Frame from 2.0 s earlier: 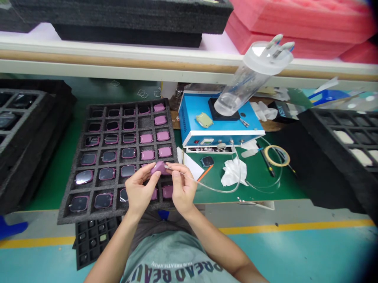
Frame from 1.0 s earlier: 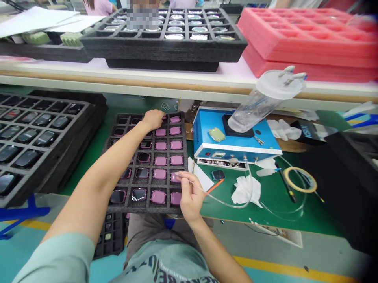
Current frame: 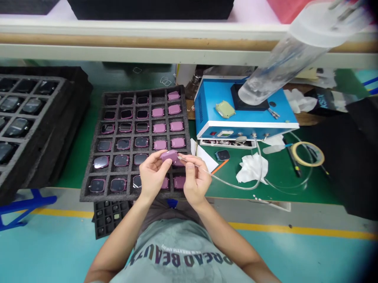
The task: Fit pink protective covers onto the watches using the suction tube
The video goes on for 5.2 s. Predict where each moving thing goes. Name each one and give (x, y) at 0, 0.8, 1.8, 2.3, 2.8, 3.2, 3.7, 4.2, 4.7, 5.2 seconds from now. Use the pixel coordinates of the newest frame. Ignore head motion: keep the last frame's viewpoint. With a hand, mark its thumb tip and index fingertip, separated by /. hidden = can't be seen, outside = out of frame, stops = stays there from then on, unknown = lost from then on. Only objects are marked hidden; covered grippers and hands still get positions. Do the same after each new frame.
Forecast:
pink watch case: (169, 156) (170, 155) (170, 154) (169, 154) (169, 155) (169, 154) (169, 155) (164, 133) (160, 97) (160, 97)
left hand: (173, 159)/(168, 151) (175, 160)/(169, 151) (173, 158)/(166, 150) (173, 159)/(166, 150) (173, 159)/(166, 150) (172, 159)/(166, 151) (173, 158)/(166, 150) (165, 134)/(164, 127) (148, 105)/(148, 99) (143, 188)/(146, 182)

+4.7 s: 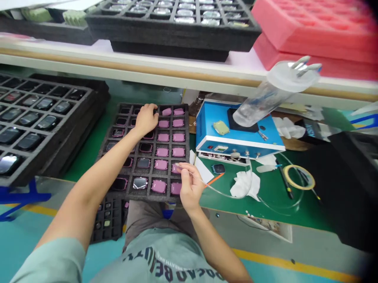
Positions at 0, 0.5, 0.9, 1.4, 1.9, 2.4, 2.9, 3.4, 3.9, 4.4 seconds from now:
clear suction tube with metal tip: (235, 198) (232, 195) (232, 196) (232, 195) (230, 193) stops
pink watch case: (140, 183) (143, 183) (156, 168) (165, 161) (169, 162) stops
left hand: (157, 116)/(158, 111) (143, 188)/(146, 183) (153, 169)/(154, 162) (169, 166)/(163, 157) (172, 168)/(168, 160) stops

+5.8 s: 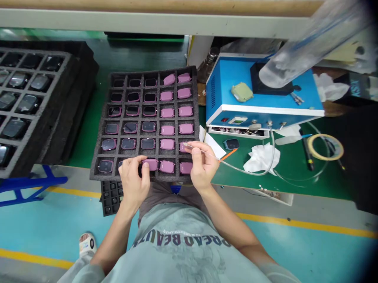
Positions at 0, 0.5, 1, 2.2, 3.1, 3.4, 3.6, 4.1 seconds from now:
pink watch case: (148, 143) (150, 144) (169, 141) (177, 141) stops
left hand: (146, 164)/(147, 159) (147, 151)/(150, 146) (168, 140)/(165, 134) (179, 146)/(170, 141) stops

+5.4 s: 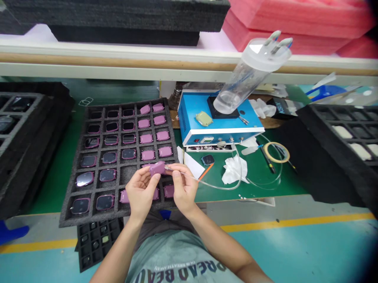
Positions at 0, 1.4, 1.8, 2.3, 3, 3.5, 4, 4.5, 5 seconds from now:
clear suction tube with metal tip: (226, 189) (228, 197) (226, 193) (223, 189) (223, 189) (222, 189) (224, 187) stops
pink watch case: (157, 168) hidden (127, 176) stops
pink watch case: (129, 153) (140, 162) (153, 167) stops
left hand: (160, 173)/(152, 168) (138, 163)/(142, 156) (157, 171)/(149, 163) stops

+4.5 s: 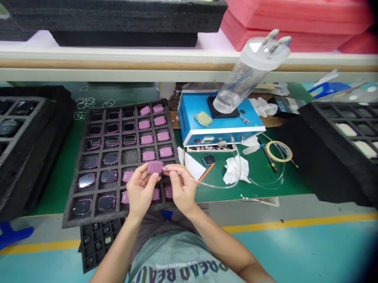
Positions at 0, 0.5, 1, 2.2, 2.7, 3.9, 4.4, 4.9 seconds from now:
clear suction tube with metal tip: (224, 187) (225, 187) (225, 187) (226, 195) (226, 195) (224, 191) (223, 190) (224, 188)
pink watch case: (155, 167) (155, 167) (156, 167) (130, 158) stops
pink watch case: (129, 140) (129, 140) (129, 140) (130, 142) (151, 169) (157, 169) stops
left hand: (159, 172)/(151, 164) (159, 172)/(151, 164) (159, 172)/(151, 164) (131, 143)/(134, 140) (155, 170)/(148, 162) (159, 172)/(153, 166) stops

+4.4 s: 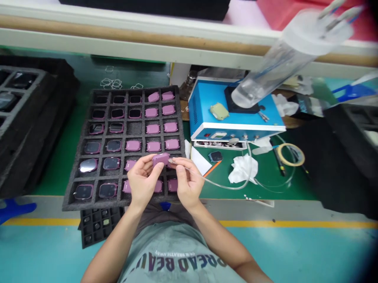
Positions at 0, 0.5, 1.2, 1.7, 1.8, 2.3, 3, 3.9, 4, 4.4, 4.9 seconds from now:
pink watch case: (161, 159) (160, 158) (160, 158) (160, 158) (160, 158) (156, 156) (134, 129) stops
pink watch case: (135, 113) (135, 113) (135, 113) (135, 113) (135, 113) (135, 113) (133, 114) (161, 158) stops
left hand: (164, 162)/(157, 156) (164, 161)/(156, 155) (163, 162)/(156, 155) (163, 162)/(156, 154) (163, 162)/(155, 154) (152, 156)/(149, 149) (134, 119)/(137, 112) (162, 162)/(157, 155) (162, 162)/(157, 155) stops

